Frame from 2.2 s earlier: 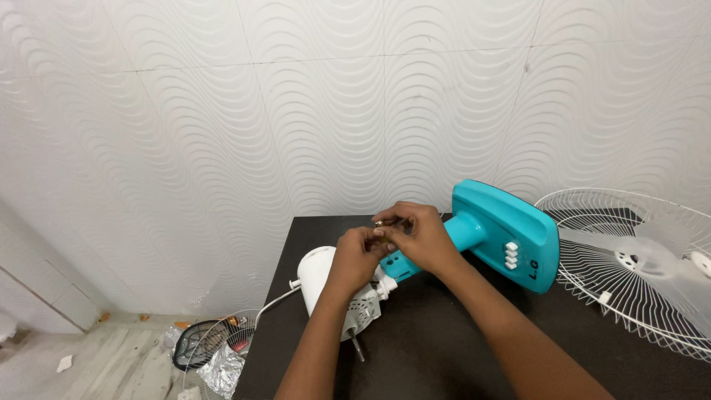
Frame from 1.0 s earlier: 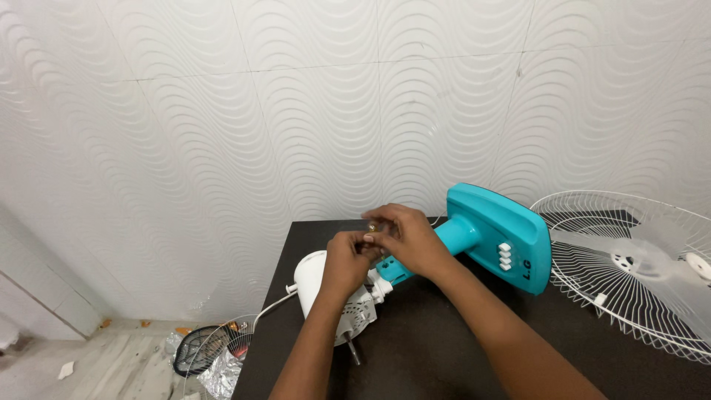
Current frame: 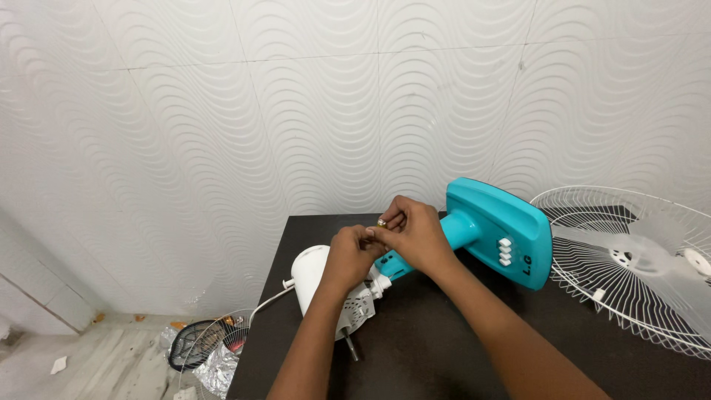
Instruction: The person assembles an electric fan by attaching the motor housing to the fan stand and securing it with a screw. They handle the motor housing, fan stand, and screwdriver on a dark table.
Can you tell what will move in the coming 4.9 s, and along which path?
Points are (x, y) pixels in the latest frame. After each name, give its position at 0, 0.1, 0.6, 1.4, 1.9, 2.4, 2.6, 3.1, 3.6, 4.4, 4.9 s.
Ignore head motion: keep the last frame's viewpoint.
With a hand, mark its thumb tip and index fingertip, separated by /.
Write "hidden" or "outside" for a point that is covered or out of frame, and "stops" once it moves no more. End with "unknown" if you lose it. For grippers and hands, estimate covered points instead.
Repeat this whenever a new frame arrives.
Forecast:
left hand: (387, 246)/(376, 247) (386, 246)/(375, 250) (386, 244)/(382, 241) (385, 244)/(384, 239) (385, 244)/(384, 236) (385, 245)/(384, 241) (385, 244)/(384, 240) (387, 244)/(382, 233) (377, 244)/(378, 247) (379, 246)/(381, 242) (387, 250)/(389, 242)
right hand: (369, 231)/(385, 224) (368, 235)/(377, 222) (374, 232)/(370, 221) (369, 231)/(381, 226) (379, 230)/(366, 218) (373, 230)/(367, 219) (373, 230)/(368, 218) (373, 229)/(373, 218) (366, 232)/(370, 221) (365, 233)/(360, 218) (371, 235)/(376, 227)

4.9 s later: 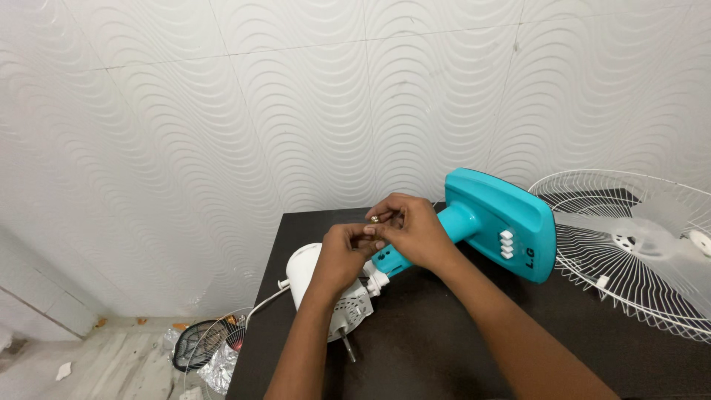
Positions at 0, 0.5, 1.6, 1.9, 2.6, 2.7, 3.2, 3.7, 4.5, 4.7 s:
teal fan stand: (473, 221) (471, 221) (486, 231) (476, 225) (476, 225) (478, 227) (478, 226) (475, 225) stops
white fan motor housing: (309, 280) (309, 279) (314, 277) (309, 277) (330, 287) (333, 287) (336, 280) stops
yellow screwdriver: (374, 229) (442, 260) (408, 312) (421, 306) (423, 300) (423, 301) (420, 302) (416, 297) (418, 295) (421, 300)
left hand: (384, 243)/(385, 235) (394, 287)/(373, 233) (388, 285)/(385, 249) (386, 284)/(379, 247) (320, 276)/(277, 283) (328, 278)/(276, 280) (332, 268)/(279, 262) (331, 264)/(302, 250) (349, 264)/(290, 236) (403, 261)/(393, 234)
right hand: (366, 230)/(371, 221) (443, 222)/(434, 225) (393, 275)/(395, 275) (412, 271)/(411, 266) (406, 250)/(409, 260) (406, 251)/(408, 261) (405, 253)/(404, 263) (404, 249)/(401, 265) (409, 252)/(400, 265) (413, 256)/(406, 267)

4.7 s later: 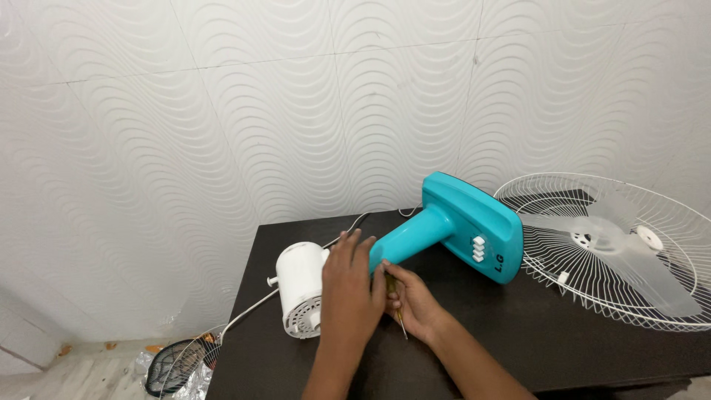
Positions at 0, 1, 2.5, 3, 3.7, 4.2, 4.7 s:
yellow screwdriver: (397, 304) (415, 283) (409, 288) (412, 289) (414, 290) (414, 289) (533, 349)
small metal screw: hidden hidden hidden (589, 249) (575, 290) hidden hidden
left hand: (376, 267)/(365, 241) (417, 287)/(411, 276) (422, 288)/(416, 286) (424, 291)/(419, 290) (425, 292)/(418, 289) (425, 291)/(418, 289) (537, 344)/(538, 316)
right hand: (387, 262)/(381, 272) (432, 268)/(423, 260) (529, 262)/(520, 253) (568, 250)/(565, 246) (568, 299)/(575, 291) (580, 295)/(584, 291) (593, 293)/(593, 286)

